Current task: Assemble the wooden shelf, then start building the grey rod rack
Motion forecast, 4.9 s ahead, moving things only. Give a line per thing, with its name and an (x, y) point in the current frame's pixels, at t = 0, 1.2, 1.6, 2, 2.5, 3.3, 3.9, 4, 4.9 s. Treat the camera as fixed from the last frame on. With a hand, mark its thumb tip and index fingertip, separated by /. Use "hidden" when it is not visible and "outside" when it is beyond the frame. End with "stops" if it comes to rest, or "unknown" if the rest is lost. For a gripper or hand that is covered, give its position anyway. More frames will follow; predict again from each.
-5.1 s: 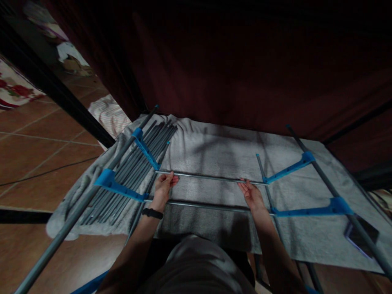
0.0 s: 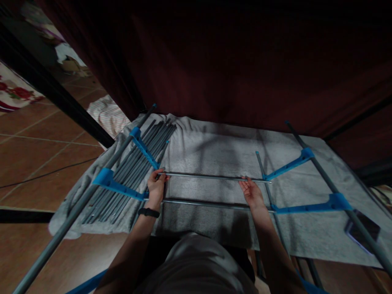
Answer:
left hand: (166, 173)/(163, 171) (165, 172)/(160, 173) (162, 171)/(159, 173) (161, 172)/(160, 173) (158, 171)/(158, 175) (160, 171)/(158, 176) stops

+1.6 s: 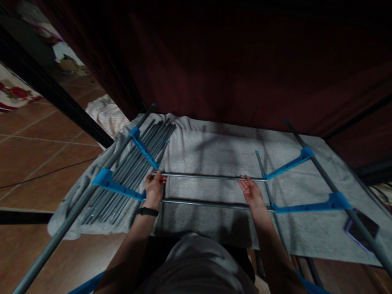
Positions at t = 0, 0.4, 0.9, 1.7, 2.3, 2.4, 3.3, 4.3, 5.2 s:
left hand: (161, 171)/(158, 173) (160, 172)/(160, 173) (158, 171)/(157, 175) (160, 171)/(157, 176) (160, 172)/(158, 175) (160, 172)/(158, 175) (161, 172)/(160, 173) (161, 167)/(161, 169) (167, 164)/(164, 167)

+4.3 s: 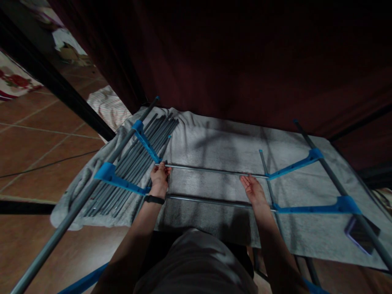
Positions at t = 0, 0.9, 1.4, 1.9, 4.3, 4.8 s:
left hand: (164, 163)/(164, 165) (169, 160)/(166, 162) (170, 160)/(166, 162) (172, 160)/(168, 163) (173, 169)/(174, 166) (176, 171)/(181, 165)

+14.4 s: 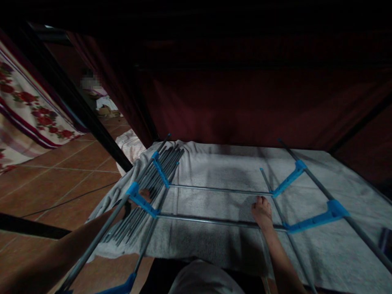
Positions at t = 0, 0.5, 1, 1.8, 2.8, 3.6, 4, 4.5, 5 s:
grey metal rod: hidden (131, 144) (163, 124) (203, 178) (216, 200) stops

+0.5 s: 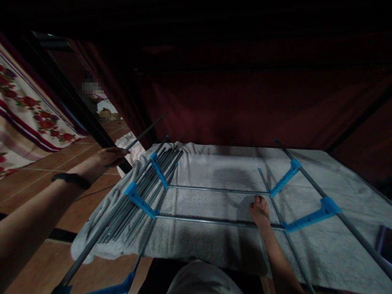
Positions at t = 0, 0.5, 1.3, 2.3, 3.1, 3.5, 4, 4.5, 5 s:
grey metal rod: (130, 145) (161, 126) (201, 178) (215, 200) (215, 199) (215, 199) (215, 199) (214, 198) (212, 197)
left hand: (130, 148)/(128, 152) (173, 128)/(169, 128) (201, 182)/(206, 178) (197, 204)/(205, 202) (192, 201)/(198, 197) (191, 200)/(197, 198) (192, 201)/(197, 198) (184, 198)/(185, 194) (174, 196)/(173, 193)

